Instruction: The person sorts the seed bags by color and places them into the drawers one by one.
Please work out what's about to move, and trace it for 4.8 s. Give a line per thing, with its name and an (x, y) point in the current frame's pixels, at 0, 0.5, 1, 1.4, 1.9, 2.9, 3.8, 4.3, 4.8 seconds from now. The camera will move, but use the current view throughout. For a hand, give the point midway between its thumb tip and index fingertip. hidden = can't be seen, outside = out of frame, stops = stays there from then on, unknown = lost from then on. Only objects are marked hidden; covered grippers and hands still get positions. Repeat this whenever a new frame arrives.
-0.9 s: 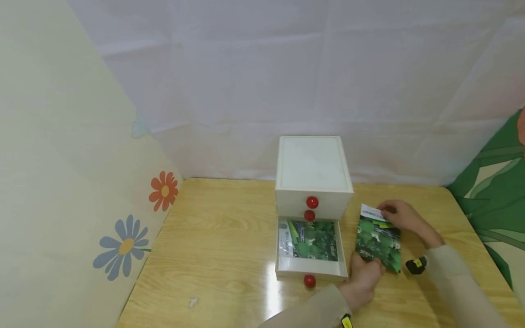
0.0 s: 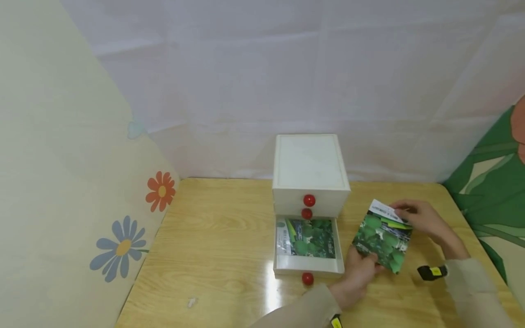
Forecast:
green seed bag: (382, 237) (383, 240) (379, 240) (371, 240) (361, 242) (333, 242) (312, 243) stops
left hand: (379, 252) (375, 252) (364, 248) (348, 248) (331, 245) (301, 243) (283, 242) (281, 244) (280, 248)
right hand: (398, 210) (401, 216) (406, 219) (403, 227) (396, 234) (370, 243) (349, 250) (345, 251) (344, 254)

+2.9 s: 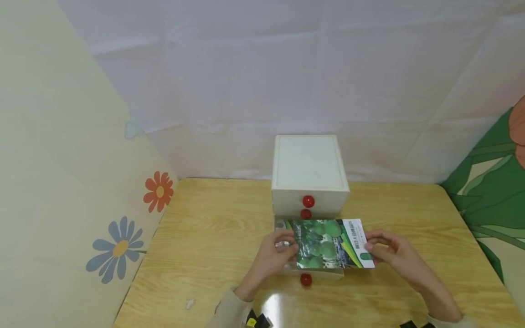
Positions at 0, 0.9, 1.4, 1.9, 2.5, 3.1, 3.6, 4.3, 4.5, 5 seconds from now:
green seed bag: (332, 243) (311, 245) stops
left hand: (300, 244) (282, 242) (280, 245) (279, 249) (279, 251) (272, 226) (267, 198) (278, 184) stops
right hand: (369, 243) (347, 251) (344, 252) (342, 255) (342, 254) (336, 269) (324, 286) (310, 295) (310, 292) (306, 286)

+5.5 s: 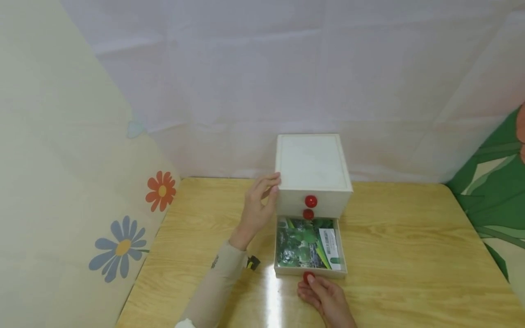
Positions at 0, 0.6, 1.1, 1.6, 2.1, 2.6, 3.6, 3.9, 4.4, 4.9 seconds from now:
white drawer with red knob: (310, 271) (310, 264) (310, 256) (310, 249) (310, 241) (309, 233) (308, 223) stops
right hand: (308, 282) (308, 275) (309, 267) (309, 261) (309, 251) (308, 243) (308, 230) stops

